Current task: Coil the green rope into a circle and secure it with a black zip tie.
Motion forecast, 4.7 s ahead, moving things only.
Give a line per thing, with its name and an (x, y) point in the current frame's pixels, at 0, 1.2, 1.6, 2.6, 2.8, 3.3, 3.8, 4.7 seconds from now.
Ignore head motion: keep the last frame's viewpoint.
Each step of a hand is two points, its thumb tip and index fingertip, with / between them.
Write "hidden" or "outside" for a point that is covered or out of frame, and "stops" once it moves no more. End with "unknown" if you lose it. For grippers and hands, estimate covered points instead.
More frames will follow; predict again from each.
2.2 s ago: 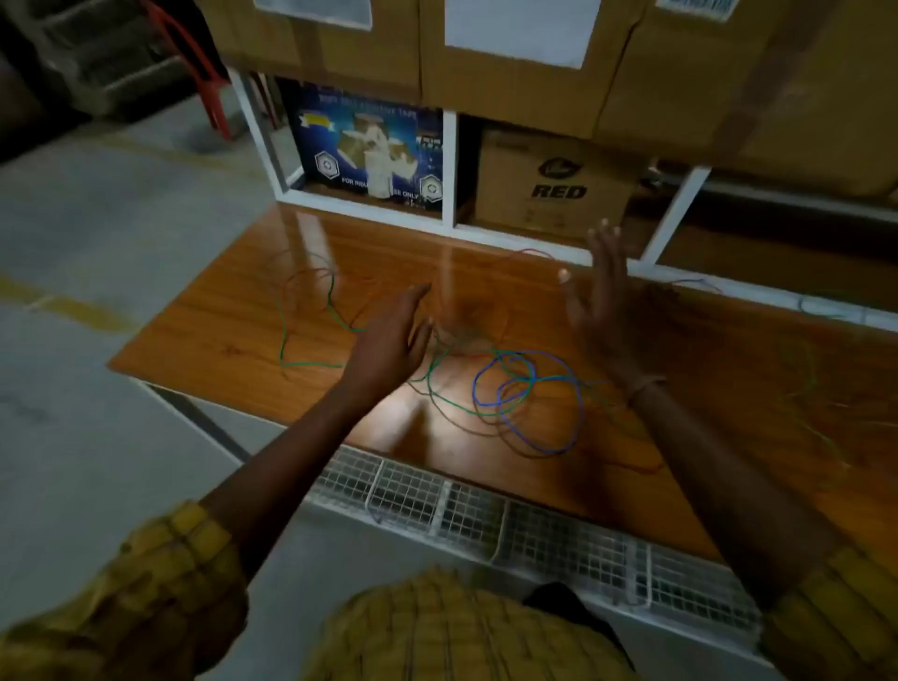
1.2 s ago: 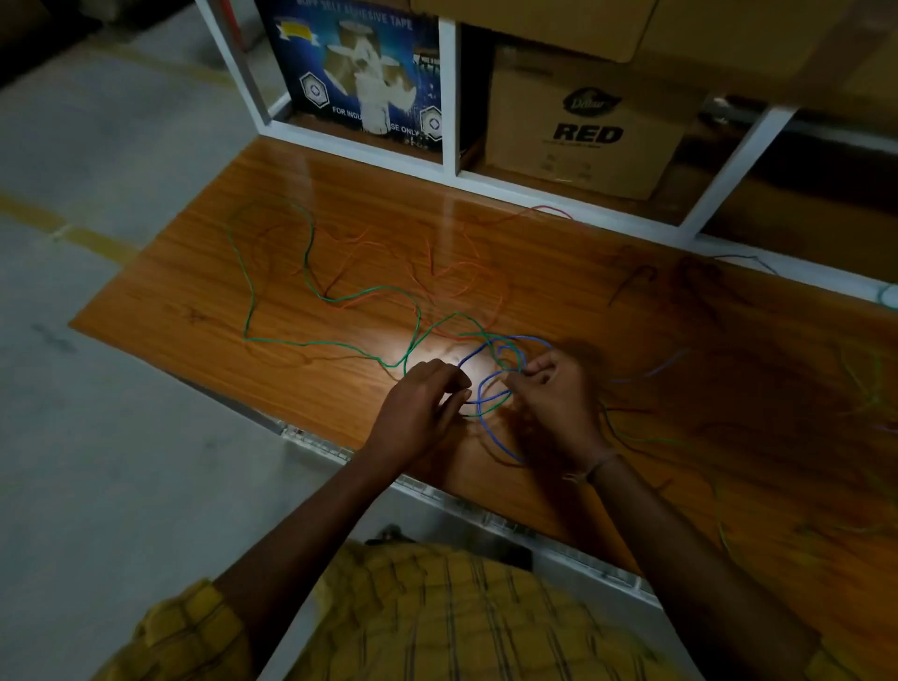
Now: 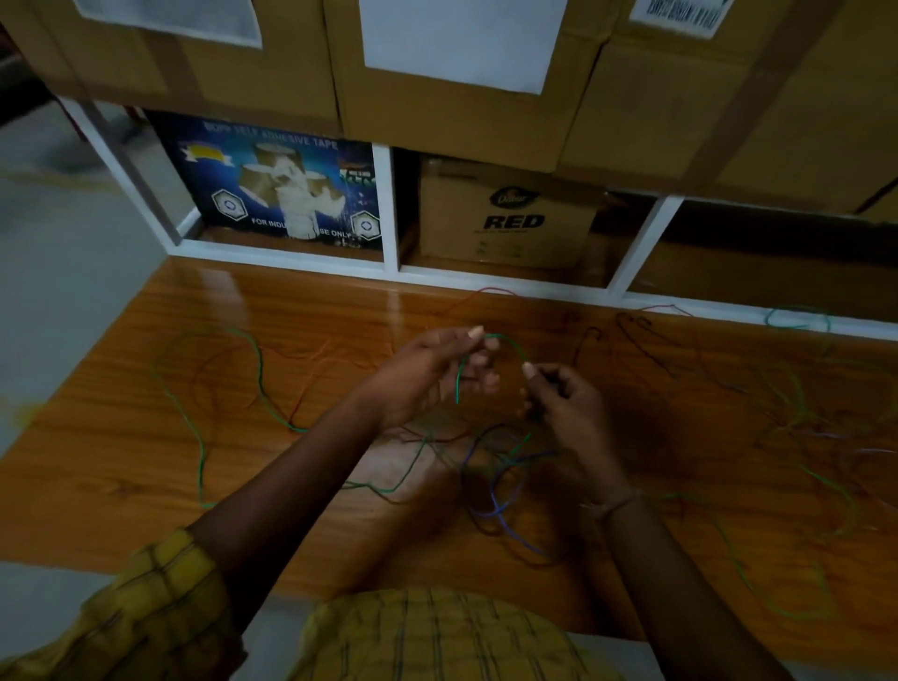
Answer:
green rope: (470, 386) (491, 308) (487, 306) (476, 343) (472, 366) (488, 366) (472, 328) (475, 374)
left hand: (481, 335)/(500, 351) (468, 311)/(491, 300) (473, 327)/(505, 317) (470, 319)/(485, 307) (480, 343)/(501, 336) (494, 353)/(533, 341) (461, 293)/(490, 287) (484, 356)/(508, 359)
right hand: (524, 371)/(524, 375) (555, 285)/(526, 290) (529, 283)/(523, 292) (545, 343)/(531, 357) (562, 298)/(549, 316) (527, 337)/(527, 349) (497, 408)/(479, 454) (589, 277)/(566, 295)

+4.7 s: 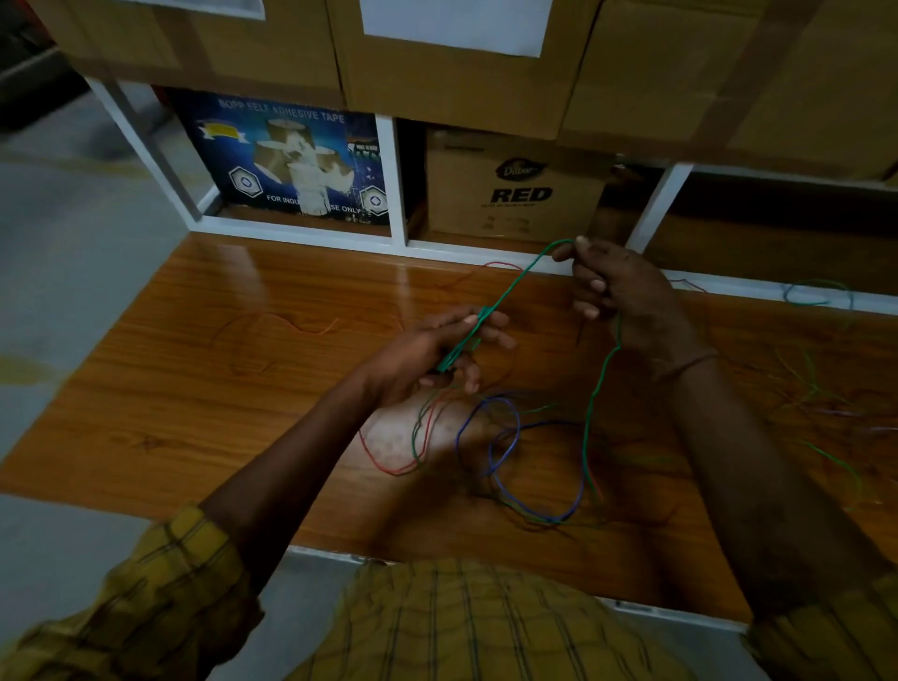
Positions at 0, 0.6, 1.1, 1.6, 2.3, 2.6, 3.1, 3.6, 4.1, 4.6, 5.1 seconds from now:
green rope: (467, 338) (474, 301) (475, 312) (491, 347) (486, 305) (493, 291) (550, 354) (583, 378) (554, 311) (588, 346) (581, 346)
left hand: (475, 320)/(501, 324) (471, 285)/(503, 277) (478, 296)/(487, 285) (502, 331)/(522, 332) (485, 278)/(522, 267) (485, 266)/(503, 255) (551, 332)/(565, 326) (600, 364)/(635, 363) (544, 291)/(557, 275) (579, 325)/(588, 312) (601, 329)/(633, 326)
right hand: (581, 240)/(557, 259) (486, 371)/(488, 403) (524, 397)/(510, 396) (566, 288)/(560, 302) (507, 374)/(505, 399) (515, 424)/(490, 412) (648, 373)/(625, 385) (625, 323)/(627, 330) (594, 433)/(568, 425) (701, 327)/(672, 341) (619, 297)/(620, 305)

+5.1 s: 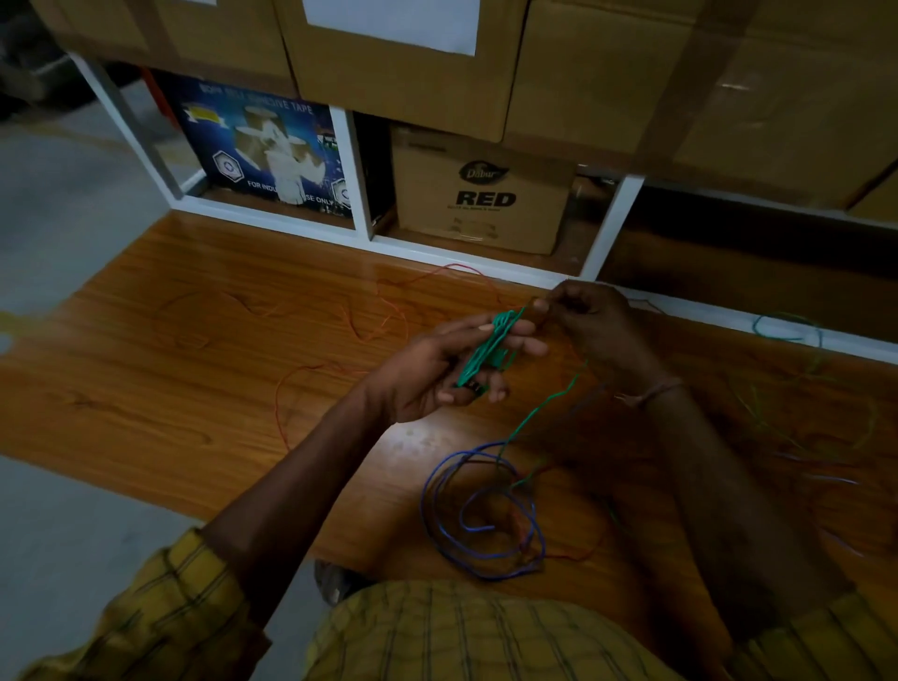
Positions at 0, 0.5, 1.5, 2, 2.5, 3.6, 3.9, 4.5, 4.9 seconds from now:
green rope: (487, 350) (462, 302) (475, 351) (447, 317) (463, 363) (453, 329) (468, 355) (455, 313) (446, 320)
left hand: (494, 332)/(532, 333) (452, 280)/(476, 266) (474, 330)/(516, 330) (437, 297)/(457, 284) (471, 347)/(491, 339) (457, 316)/(466, 296) (472, 348)/(492, 338) (448, 290)/(484, 278) (452, 308)/(462, 290)
right hand: (537, 304)/(540, 313) (475, 430)/(453, 425) (517, 326)/(509, 337) (462, 431)/(438, 399) (564, 279)/(550, 303) (509, 389)/(500, 396) (575, 270)/(555, 295) (481, 382)/(472, 402) (491, 428)/(470, 427)

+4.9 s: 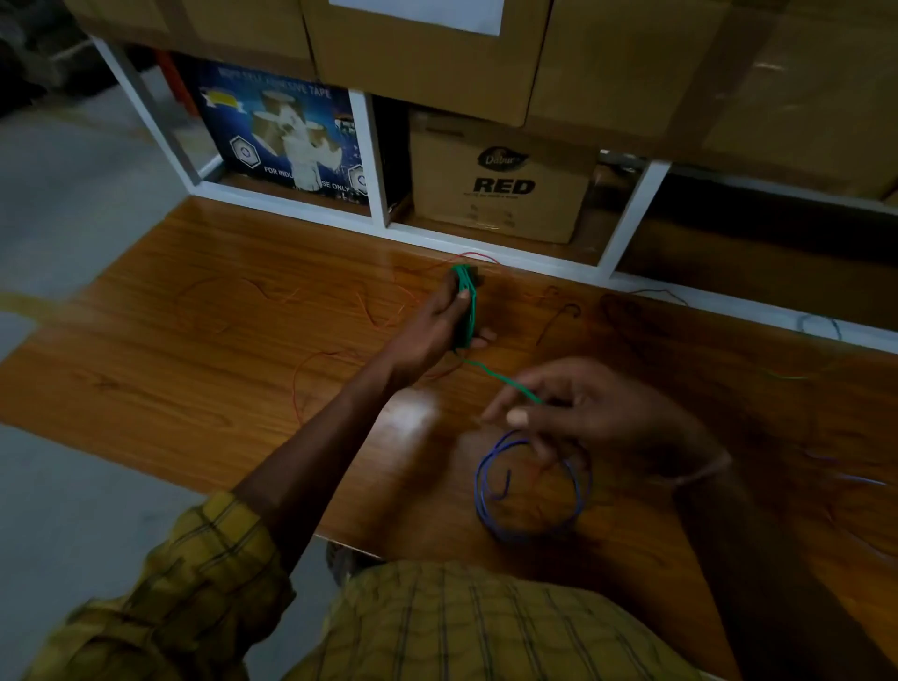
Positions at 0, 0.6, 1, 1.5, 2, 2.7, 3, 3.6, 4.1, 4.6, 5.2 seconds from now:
green rope: (466, 306) (501, 342) (479, 305) (482, 333) (503, 342) (470, 282) (480, 315) (491, 323) (460, 291) (476, 352) (497, 327)
left hand: (471, 295)/(481, 277) (502, 326)/(540, 319) (474, 282)/(504, 270) (486, 317)/(501, 304) (499, 329)/(540, 324) (466, 263)/(481, 245) (484, 303)/(495, 287) (485, 311)/(526, 309) (462, 279)/(467, 261) (481, 343)/(495, 327) (492, 307)/(533, 300)
right hand: (511, 415)/(489, 413) (549, 296)/(548, 300) (484, 384)/(468, 412) (570, 316)/(543, 337) (552, 291)/(554, 295) (508, 400)/(490, 397) (589, 302)/(562, 314) (523, 316)/(518, 325) (488, 393)/(500, 399) (572, 273)/(577, 269) (534, 325)/(529, 326)

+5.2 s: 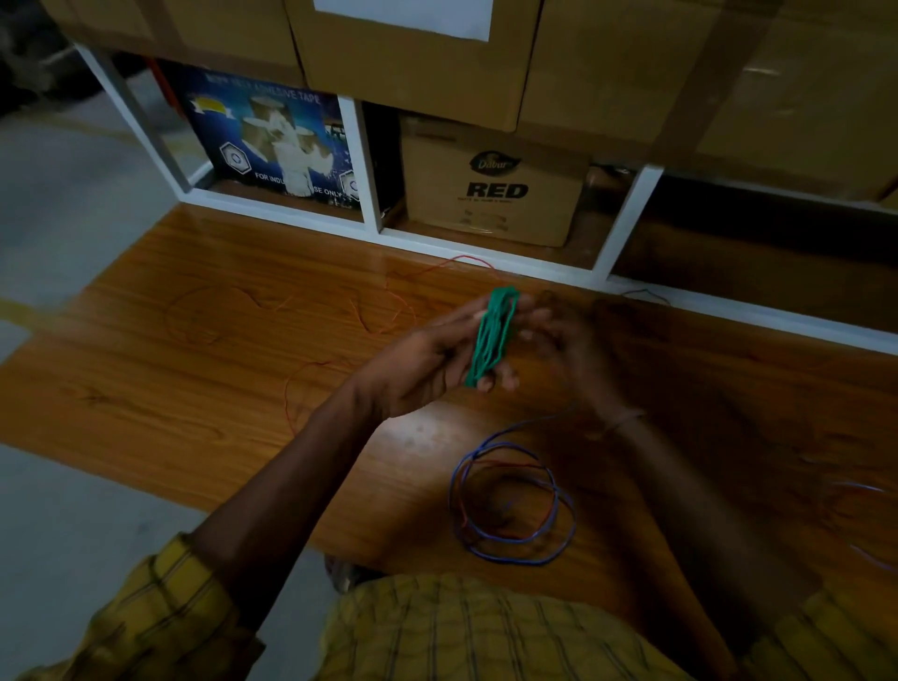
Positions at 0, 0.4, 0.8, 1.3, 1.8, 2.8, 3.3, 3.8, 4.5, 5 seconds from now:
green rope: (491, 337) (469, 304) (483, 307) (478, 335) (477, 356) (485, 349) (478, 334) (474, 337) (479, 343) (488, 342)
black zip tie: (551, 317) (551, 317) (551, 317) (551, 317) (551, 317) (551, 317) (540, 327) (535, 311) (506, 326) (501, 330)
left hand: (485, 319)/(526, 310) (464, 289)/(479, 271) (485, 296)/(491, 302) (470, 290)/(470, 309) (470, 293)/(470, 323) (465, 319)/(468, 323) (460, 303)/(461, 311) (459, 303)/(456, 313) (456, 313)/(455, 316) (468, 314)/(474, 317)
right hand: (529, 334)/(524, 334) (474, 388)/(476, 390) (485, 340)/(498, 342) (515, 320)/(523, 318) (497, 347)/(514, 319) (517, 328)/(511, 311) (523, 298)/(543, 297) (531, 296)/(530, 301) (523, 328)/(515, 321) (514, 327)/(511, 341)

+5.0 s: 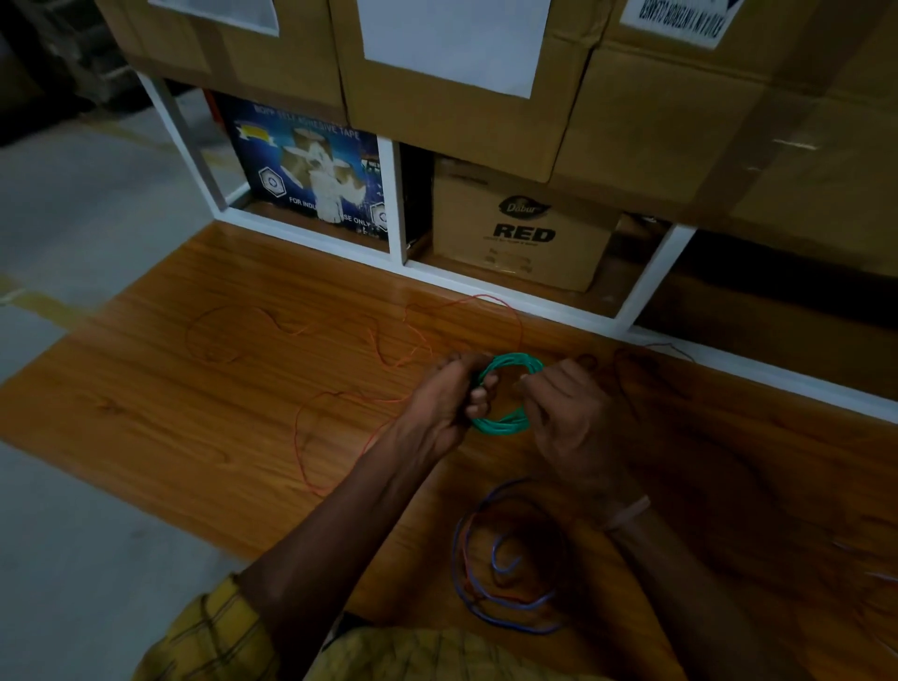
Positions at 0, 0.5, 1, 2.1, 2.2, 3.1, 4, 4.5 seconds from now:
green rope: (507, 393) (515, 394) (523, 394) (522, 429) (517, 431) (522, 430) (527, 431) (529, 435)
black zip tie: (521, 382) (523, 377) (533, 369) (526, 383) (522, 384) (527, 383) (535, 382) (539, 388)
left hand: (487, 361)/(493, 365) (501, 362)/(513, 368) (510, 356)/(517, 357) (512, 384)/(507, 383) (511, 384)/(508, 385) (513, 381)/(516, 381) (521, 381)/(522, 380) (524, 388)/(524, 385)
right hand: (534, 381)/(530, 395) (534, 375)/(532, 384) (547, 370)/(546, 370) (539, 378)/(550, 370) (539, 385)/(540, 375) (542, 391)/(541, 378) (552, 391)/(549, 381) (554, 393)/(552, 384)

